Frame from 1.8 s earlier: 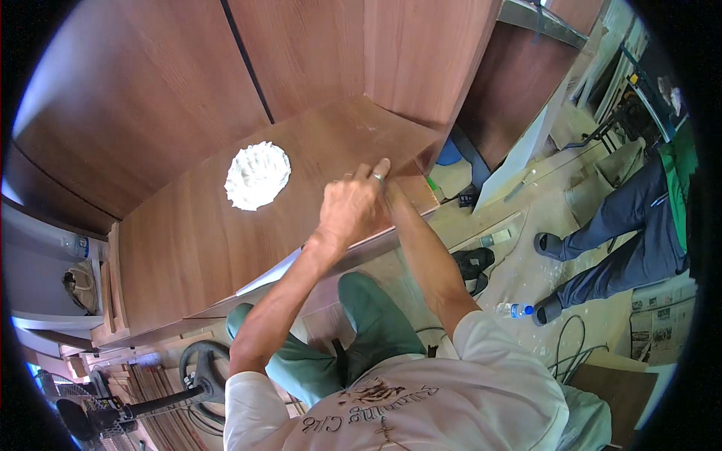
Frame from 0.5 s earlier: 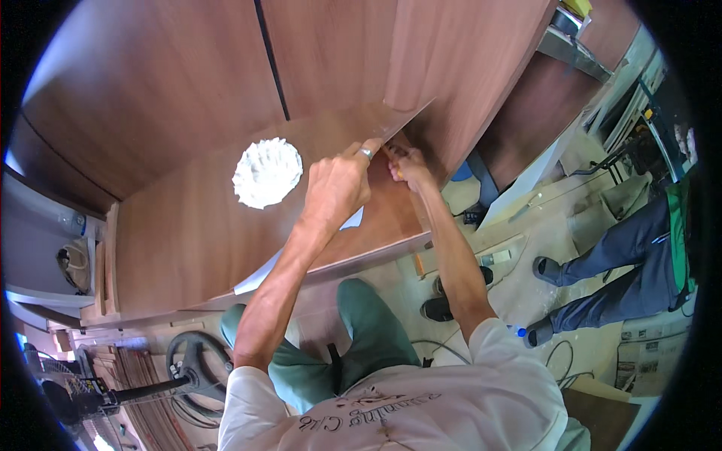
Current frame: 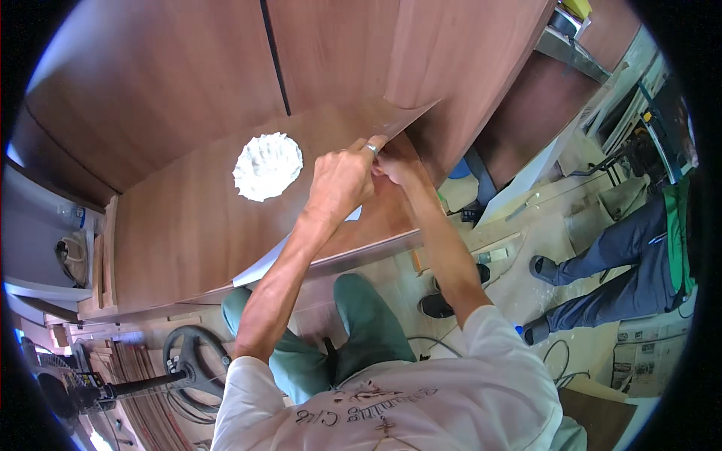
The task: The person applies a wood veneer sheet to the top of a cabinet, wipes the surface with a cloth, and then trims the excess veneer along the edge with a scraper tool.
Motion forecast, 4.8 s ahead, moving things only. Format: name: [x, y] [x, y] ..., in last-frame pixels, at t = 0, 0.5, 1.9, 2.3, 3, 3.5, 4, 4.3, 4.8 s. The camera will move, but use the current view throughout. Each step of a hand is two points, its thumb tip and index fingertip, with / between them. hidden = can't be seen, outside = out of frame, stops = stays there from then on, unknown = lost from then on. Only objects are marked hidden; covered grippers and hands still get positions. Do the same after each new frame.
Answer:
wood veneer sheet: [254, 209] [250, 208] [218, 219] [225, 214] [225, 206] [234, 207] [233, 213] [233, 214] [239, 211]
yellow utility knife: [378, 170] hidden [363, 142] [360, 169] hidden hidden hidden hidden hidden
left hand: [358, 167]/[379, 140] [359, 168]/[376, 140] [334, 136]/[344, 115] [358, 140]/[370, 119] [351, 156]/[365, 126] [357, 165]/[374, 132] [358, 160]/[368, 132] [359, 155]/[376, 125] [365, 160]/[374, 129]
right hand: [368, 147]/[365, 150] [363, 148]/[361, 156] [364, 137]/[360, 145] [348, 153]/[346, 159] [354, 157]/[349, 156] [377, 142]/[373, 140] [380, 140]/[377, 138] [370, 136]/[367, 134] [379, 131]/[377, 128]

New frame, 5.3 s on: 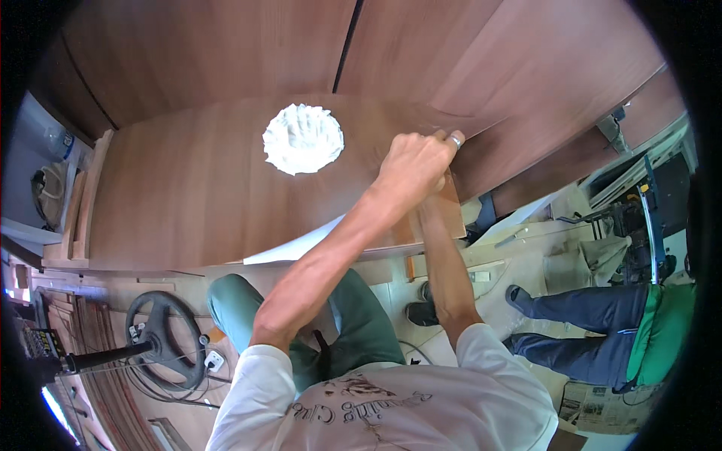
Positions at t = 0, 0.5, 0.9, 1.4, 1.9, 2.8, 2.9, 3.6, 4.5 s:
wood veneer sheet: [271, 183] [258, 193] [262, 207] [254, 213] [270, 202] [244, 223] [234, 220] [233, 219] [246, 189]
yellow utility knife: hidden [431, 266] [396, 319] stops
large white backing sheet: [293, 246] [293, 246] [293, 246] [293, 246] [293, 246] [293, 246] [293, 246] [309, 231] [326, 222]
small torn white sheet piece: [401, 202] [401, 202] [401, 202] [363, 191] [379, 182] [454, 281] [462, 292] [432, 318] [432, 318]
left hand: [430, 161]/[450, 137] [426, 139]/[443, 121] [424, 146]/[440, 127] [427, 148]/[442, 132] [437, 144]/[451, 125] [439, 140]/[454, 118] [434, 135]/[450, 114] [430, 133]/[446, 110] [420, 115]/[439, 93]
right hand: [390, 148]/[386, 145] [443, 272]/[435, 264] [429, 256]/[430, 245] [383, 164]/[390, 163] [395, 148]/[394, 150] [485, 277]/[486, 272] [486, 264]/[493, 257] [307, 183]/[310, 180] [323, 181]/[321, 186]

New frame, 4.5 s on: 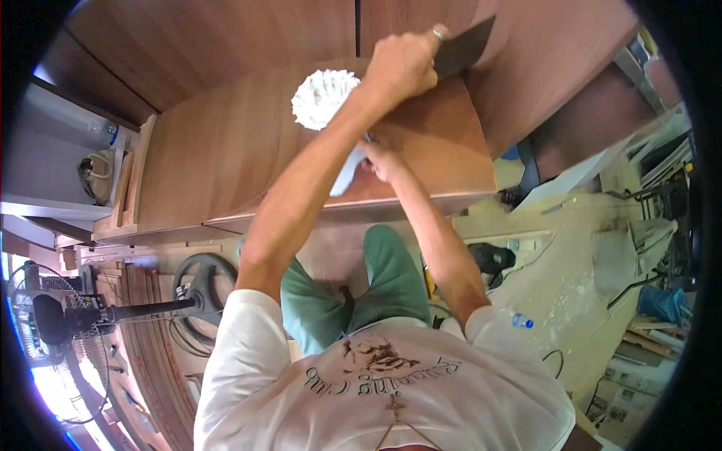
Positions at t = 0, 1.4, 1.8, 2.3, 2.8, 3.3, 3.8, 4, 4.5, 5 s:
wood veneer sheet: [265, 141] [268, 149] [265, 153] [274, 148] [316, 142] [273, 156] [267, 160] [264, 159] [277, 141] [269, 146]
yellow utility knife: [430, 282] [430, 282] [430, 282] [430, 282] [430, 282] [430, 282] [424, 273] [449, 268] [447, 180] [411, 122]
large white backing sheet: [347, 171] [306, 181] [299, 186] [297, 189] [317, 199] [345, 184] stops
left hand: [423, 62]/[438, 39] [446, 86]/[462, 58] [441, 81]/[456, 54] [448, 92]/[463, 66] [439, 167]/[457, 145] [395, 123]/[401, 108] [396, 116]/[403, 94] [394, 114]/[404, 90] [403, 121]/[409, 99] [397, 118]/[405, 101]
right hand: [349, 137]/[349, 142] [335, 187]/[330, 181] [355, 200]/[353, 204] [343, 142]/[328, 141] [351, 157]/[341, 157] [399, 193]/[375, 184] [428, 280]/[434, 274] [441, 280]/[441, 274] [452, 174]/[444, 169] [411, 106]/[408, 110]

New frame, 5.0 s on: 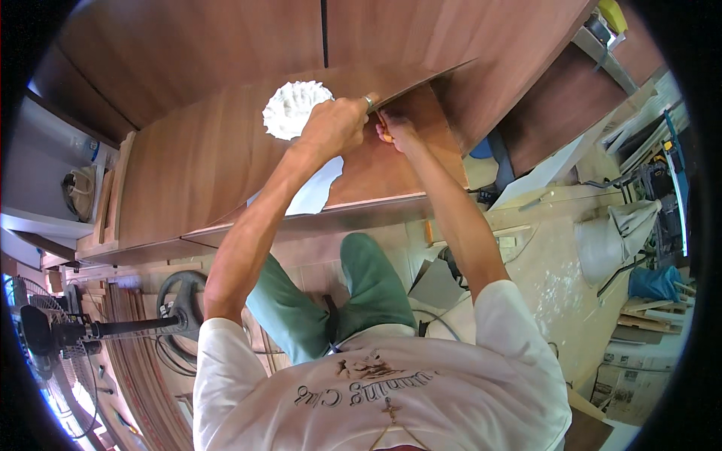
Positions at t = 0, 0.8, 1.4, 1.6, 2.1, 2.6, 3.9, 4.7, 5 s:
wood veneer sheet: [243, 152] [242, 152] [253, 141] [246, 138] [252, 140] [243, 143] [239, 156] [230, 152] [229, 153]
yellow utility knife: [382, 126] [391, 122] [415, 116] [399, 107] [366, 148] [387, 118] [439, 254] [375, 255] [375, 255]
left hand: [365, 119]/[372, 102] [361, 117]/[369, 98] [365, 113]/[377, 96] [366, 108]/[376, 94] [367, 111]/[374, 92] [361, 102]/[374, 83] [365, 109]/[383, 86] [369, 98]/[377, 86] [364, 96]/[382, 71]
right hand: [382, 111]/[380, 115] [390, 111]/[391, 112] [413, 105]/[414, 106] [400, 93]/[400, 95] [355, 122]/[356, 122] [381, 101]/[380, 106] [455, 239]/[461, 228] [339, 125]/[341, 127] [345, 135]/[346, 134]

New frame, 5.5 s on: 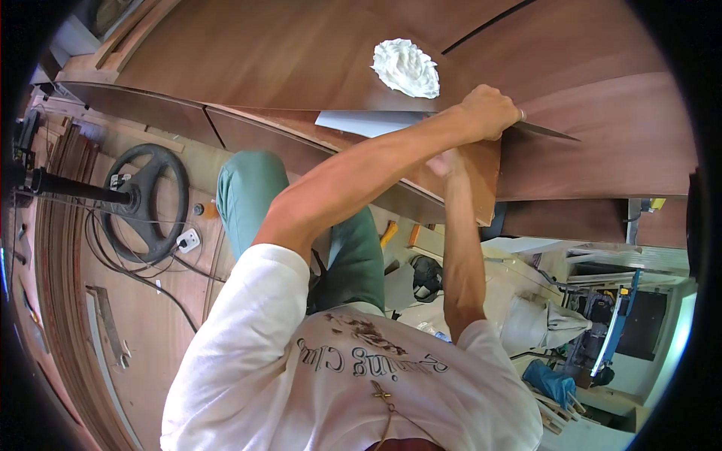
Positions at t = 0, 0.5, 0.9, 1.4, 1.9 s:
wood veneer sheet: [327, 59] [315, 54] [317, 50] [312, 55] [301, 56]
large white backing sheet: [363, 122] [358, 110] [346, 117] [351, 127] [329, 131]
left hand: [489, 123]/[512, 117] [484, 115]/[511, 108] [483, 113]/[509, 104] [482, 122]/[508, 116] [478, 144]/[491, 140]
right hand: [426, 124]/[421, 122] [393, 119]/[380, 111] [368, 141]/[368, 133] [399, 177]/[389, 175] [406, 105]/[378, 82]

